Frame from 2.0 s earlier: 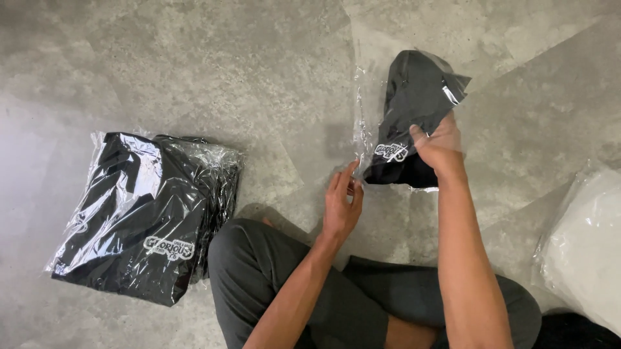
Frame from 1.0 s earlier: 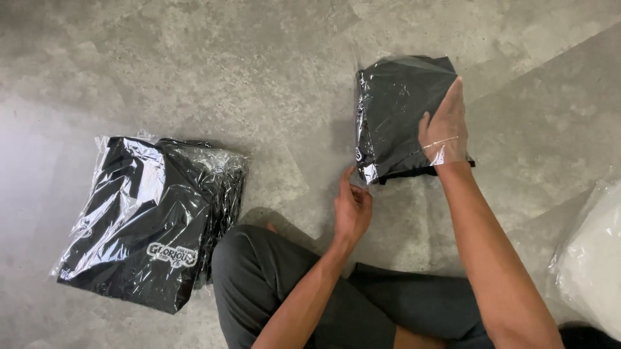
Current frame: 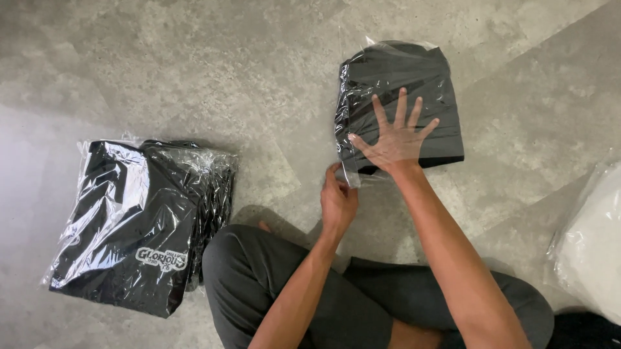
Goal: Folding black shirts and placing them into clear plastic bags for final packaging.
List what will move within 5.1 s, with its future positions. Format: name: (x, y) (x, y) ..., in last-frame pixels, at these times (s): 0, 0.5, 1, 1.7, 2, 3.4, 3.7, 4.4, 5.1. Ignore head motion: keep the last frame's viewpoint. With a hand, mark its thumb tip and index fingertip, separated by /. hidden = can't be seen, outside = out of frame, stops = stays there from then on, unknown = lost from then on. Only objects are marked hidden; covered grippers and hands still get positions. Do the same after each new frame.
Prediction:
black folded shirt with white logos: (398, 107) (398, 121) (395, 125) (392, 149) (394, 165) (401, 215) (450, 181) (432, 190) (431, 198)
clear plastic bag: (394, 109) (396, 120) (395, 123) (387, 137) (380, 137) (330, 111) (340, 110) (316, 97) (325, 103)
left hand: (352, 187)/(339, 165) (362, 178)/(332, 147) (351, 163)/(331, 145) (333, 91)/(327, 96) (316, 91)/(325, 87) (315, 105)/(305, 81) (320, 122)/(315, 98) (308, 143)/(315, 128) (329, 147)/(329, 123)
right hand: (351, 135)/(376, 98) (354, 148)/(378, 110) (369, 192)/(370, 133) (394, 212)/(363, 175) (397, 218)/(365, 193) (445, 220)/(442, 220) (481, 205)/(479, 207) (441, 192)/(433, 189) (445, 187)/(458, 175)

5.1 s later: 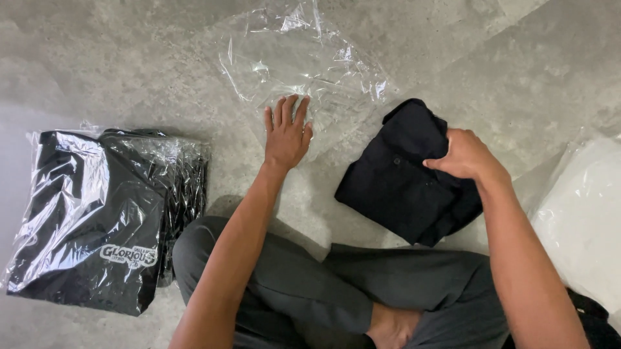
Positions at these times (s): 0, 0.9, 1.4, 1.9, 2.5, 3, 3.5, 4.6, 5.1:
black folded shirt with white logos: (412, 173) (407, 204) (407, 207) (405, 179) (391, 166) (385, 181) (374, 150) (380, 140) (386, 135)
clear plastic bag: (301, 78) (301, 78) (304, 75) (303, 76) (301, 71) (325, 81) (334, 68) (326, 64) (344, 55)
left hand: (309, 124)/(307, 99) (313, 126)/(306, 107) (324, 130)/(320, 126) (323, 127)/(324, 123) (320, 111)/(324, 107) (339, 125)/(344, 121) (345, 135)/(350, 128) (354, 139)/(361, 127) (331, 136)/(326, 125)
right hand: (425, 161)/(438, 149) (399, 230)/(397, 184) (402, 225)/(400, 182) (408, 185)/(431, 135) (390, 183)/(388, 171) (383, 168)/(382, 162) (372, 145)/(376, 137) (382, 152)/(377, 137) (397, 150)/(389, 138)

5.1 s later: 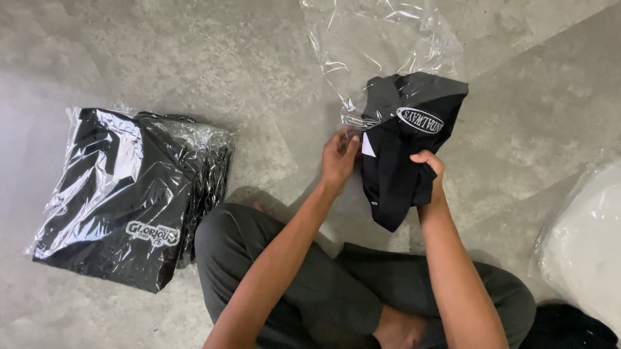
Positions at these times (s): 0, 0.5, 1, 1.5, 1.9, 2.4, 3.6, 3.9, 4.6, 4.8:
black folded shirt with white logos: (408, 143) (405, 122) (398, 138) (399, 135) (395, 138) (391, 112) (382, 105) (353, 89) (303, 75) (322, 75)
clear plastic bag: (383, 60) (381, 59) (371, 61) (367, 61) (359, 66) (350, 69) (351, 74) (338, 75) (308, 78) (320, 76)
left hand: (358, 139)/(353, 128) (356, 146)/(359, 142) (362, 146)/(364, 132) (360, 138)/(326, 115) (370, 117)/(371, 108) (384, 162)/(331, 138) (344, 164)/(344, 152) (352, 169)/(348, 147) (327, 167)/(318, 153) (327, 168)/(319, 156)
right hand: (417, 158)/(409, 146) (405, 136)/(401, 119) (392, 142)/(408, 114) (388, 144)/(424, 99) (383, 147)/(417, 104) (382, 131)/(407, 82) (370, 107)/(393, 76) (349, 108)/(370, 59) (283, 91)/(315, 32) (350, 47)/(363, 24)

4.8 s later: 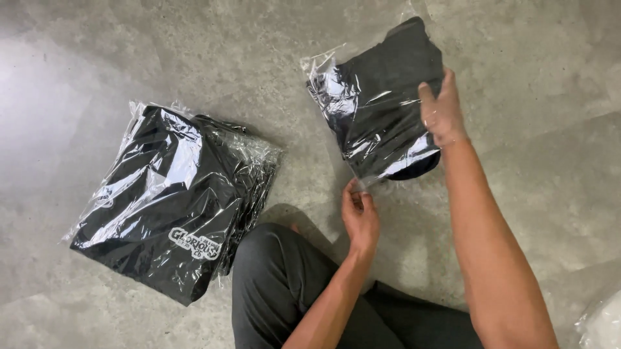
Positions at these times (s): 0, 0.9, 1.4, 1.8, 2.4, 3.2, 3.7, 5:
black folded shirt with white logos: (383, 105) (384, 100) (362, 86) (354, 92) (380, 104) (454, 183) (452, 173) (451, 163)
clear plastic bag: (378, 105) (384, 104) (364, 96) (358, 103) (387, 118) (451, 193) (451, 184) (449, 173)
left hand: (365, 196)/(357, 181) (361, 194)/(360, 190) (365, 193)/(364, 188) (362, 191)/(356, 184) (356, 194)/(349, 185) (393, 229)/(408, 204) (395, 214)/(406, 216) (348, 211)/(371, 209)
right hand: (419, 85)/(437, 66) (350, 160)/(370, 97) (330, 142)/(340, 76) (400, 131)/(403, 108) (468, 161)/(472, 161) (452, 258)/(463, 240) (461, 244)/(458, 237) (470, 257)/(466, 252)

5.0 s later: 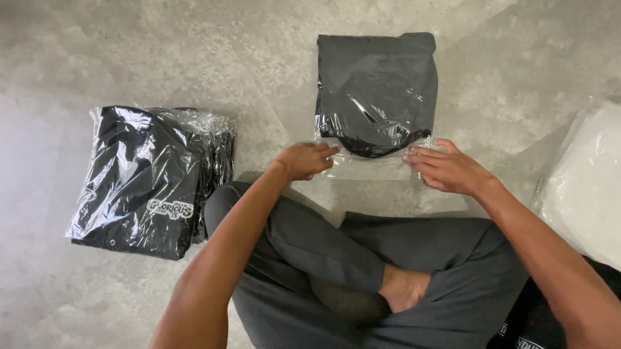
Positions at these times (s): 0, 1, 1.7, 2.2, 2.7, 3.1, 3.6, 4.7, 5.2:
clear plastic bag: (376, 104) (374, 106) (376, 104) (374, 106) (376, 99) (377, 93) (371, 95) (375, 89) (379, 96)
left hand: (308, 171)/(325, 162) (311, 169)/(322, 167) (327, 161)/(315, 170) (321, 168)/(321, 169) (316, 165)/(312, 163) (320, 138)/(317, 144) (314, 137)/(297, 127) (367, 139)/(378, 100) (338, 130)/(326, 106)
right hand: (423, 171)/(416, 168) (424, 179)/(429, 179) (427, 180)/(434, 181) (429, 181)/(435, 181) (439, 168)/(443, 172) (439, 139)/(437, 144) (442, 140)/(451, 135) (376, 136)/(381, 96) (418, 130)/(443, 103)

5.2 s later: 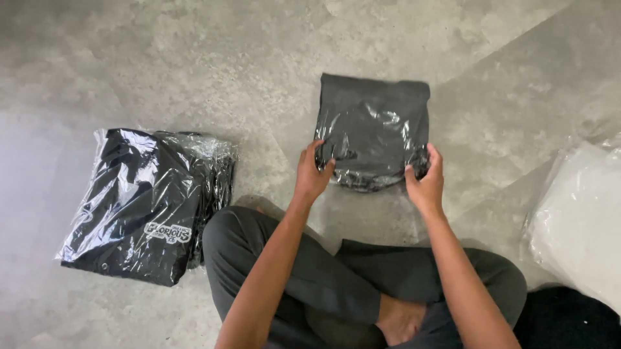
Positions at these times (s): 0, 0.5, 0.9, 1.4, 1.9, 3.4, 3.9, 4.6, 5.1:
black folded shirt with white logos: (373, 132) (375, 153) (392, 160) (393, 154) (392, 165) (382, 175) stops
clear plastic bag: (373, 134) (375, 156) (392, 163) (394, 153) (394, 163) (384, 173) stops
left hand: (334, 162)/(323, 140) (332, 151)/(311, 135) (343, 157)/(337, 141) (366, 147)/(380, 152) (318, 141)/(334, 154) (316, 106)/(304, 99) (379, 179)/(378, 148) stops
right hand: (408, 166)/(430, 143) (405, 155)/(424, 148) (427, 164)/(435, 152) (390, 182)/(378, 160) (437, 204)/(438, 183) (386, 185)/(411, 162) (382, 185)/(400, 152) (382, 186)/(395, 153) (383, 186)/(395, 153)

